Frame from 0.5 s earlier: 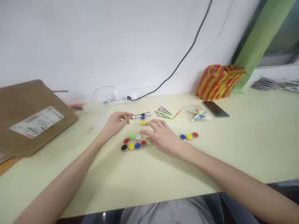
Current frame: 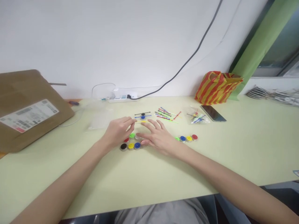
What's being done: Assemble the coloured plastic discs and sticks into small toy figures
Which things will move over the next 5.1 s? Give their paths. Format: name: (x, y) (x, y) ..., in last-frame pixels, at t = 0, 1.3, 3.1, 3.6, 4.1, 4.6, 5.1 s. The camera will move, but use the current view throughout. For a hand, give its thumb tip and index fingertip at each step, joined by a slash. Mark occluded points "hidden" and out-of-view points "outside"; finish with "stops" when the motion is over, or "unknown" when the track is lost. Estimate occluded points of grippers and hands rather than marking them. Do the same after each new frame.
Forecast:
white plastic disc: (138, 137) (151, 127) (150, 129) (149, 131) (149, 129) (149, 129) (149, 132)
white plastic stick: hidden hidden hidden (177, 111) (151, 123) (152, 126) (151, 128)
left hand: (133, 123)/(137, 123) (147, 131)/(152, 126) (148, 133)/(151, 131) (148, 133)/(150, 130) (149, 134)/(148, 130) (149, 135)/(146, 131) (149, 134)/(146, 135)
right hand: (141, 144)/(137, 136) (153, 126)/(153, 127) unknown

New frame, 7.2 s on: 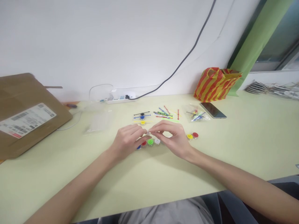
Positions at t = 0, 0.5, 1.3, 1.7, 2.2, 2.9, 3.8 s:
white plastic disc: (148, 133) (148, 132) (150, 132) (152, 131) (152, 133) (147, 126) hidden
left hand: (149, 136)/(147, 137) (149, 135)/(149, 133) (147, 134)/(152, 133) (146, 134)/(151, 135) (147, 136)/(150, 139) (139, 127)/(143, 128) (126, 121)/(132, 121)
right hand: (154, 132)/(149, 134) (153, 133)/(149, 134) (155, 135)/(144, 121) (155, 127)/(149, 128) (150, 132)/(152, 133) (156, 126)/(152, 130) (136, 126)/(135, 112)

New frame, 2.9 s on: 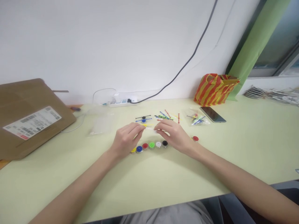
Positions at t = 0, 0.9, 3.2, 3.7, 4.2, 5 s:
white plastic disc: (149, 129) hidden (146, 122) stops
white plastic stick: (149, 129) hidden (146, 121) stops
yellow disc with stick: (145, 125) (145, 125) (146, 119) stops
left hand: (142, 131)/(146, 131) (129, 125)/(135, 124) unknown
right hand: (158, 129)/(154, 133) (138, 129)/(137, 116) (182, 116)/(178, 111) (182, 117)/(177, 111) (179, 119)/(175, 114) (176, 125)/(173, 126)

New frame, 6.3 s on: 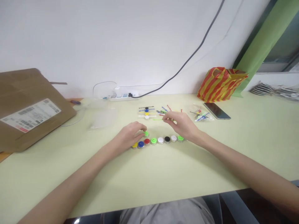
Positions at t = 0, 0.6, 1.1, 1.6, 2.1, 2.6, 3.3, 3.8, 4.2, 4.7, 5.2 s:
green plastic disc: (146, 134) (142, 130) (150, 131) (161, 126) (160, 132) (159, 135) (157, 135) (161, 136) (162, 137) (162, 140) (161, 140)
green plastic stick: (162, 119) (165, 118) (157, 129) (162, 124) (158, 129) (157, 133) (156, 133) (157, 133) (157, 135) (157, 137) (157, 137)
left hand: (145, 133)/(147, 133) (145, 132)/(142, 132) (154, 135)/(152, 132) (166, 129)/(164, 131) (166, 137)/(163, 135) (166, 139)/(165, 139) (164, 138)/(162, 139) (162, 137)/(163, 138) (164, 140)/(164, 141) (166, 143)/(165, 142) (165, 144)/(164, 145)
right hand: (167, 120)/(165, 123) (173, 120)/(167, 121) (167, 132)/(160, 137) (167, 125)/(164, 128) (165, 129)/(162, 131) (165, 133)/(161, 134) (162, 134)/(159, 135) (160, 146)/(160, 135) (165, 141)/(161, 137) (166, 141)/(162, 138) (166, 141)/(162, 140)

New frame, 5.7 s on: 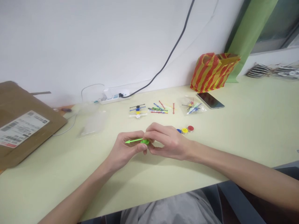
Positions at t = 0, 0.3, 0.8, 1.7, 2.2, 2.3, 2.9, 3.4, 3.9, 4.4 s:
green plastic disc: (145, 142) (146, 142) (146, 132) (130, 127) (136, 127) (136, 127) (137, 127) (137, 121) stops
green plastic stick: (140, 139) (141, 140) (143, 131) (130, 127) (136, 126) (136, 126) (138, 127) (138, 121) stops
red plastic disc: (118, 142) (118, 142) (118, 142) (118, 142) hidden hidden hidden hidden hidden (129, 130)
left hand: (149, 146)/(151, 143) (150, 145)/(150, 145) (143, 131)/(144, 133) (125, 125)/(131, 126) (127, 129)/(138, 125) (127, 128)/(138, 124) (130, 130)/(139, 129) (136, 128)/(140, 121) (126, 138)/(113, 141) (129, 132)/(132, 133)
right hand: (149, 142)/(142, 141) (148, 143)/(146, 142) (156, 130)/(147, 133) (158, 127)/(151, 130) (158, 127)/(152, 131) (158, 127)/(153, 132) (159, 127)/(155, 133) (153, 130)/(153, 133) (155, 127)/(152, 130) (170, 115)/(163, 114)

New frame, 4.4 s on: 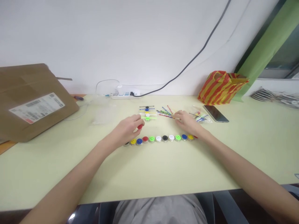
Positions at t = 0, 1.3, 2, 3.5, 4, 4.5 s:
red plastic disc: (140, 126) (143, 126) (147, 124) (156, 135) (157, 136) (158, 136)
red plastic stick: (166, 116) (170, 119) (175, 111) (154, 130) (158, 130) (161, 131)
left hand: (140, 128)/(142, 129) (145, 127)/(146, 129) (152, 127)/(152, 126) (163, 140)/(159, 138) (163, 143)/(161, 139) (162, 142)/(163, 138)
right hand: (177, 120)/(171, 118) (172, 120)/(169, 120) (169, 115)/(171, 117) (160, 141)/(154, 133) (159, 138)/(155, 135) (159, 138)/(157, 135)

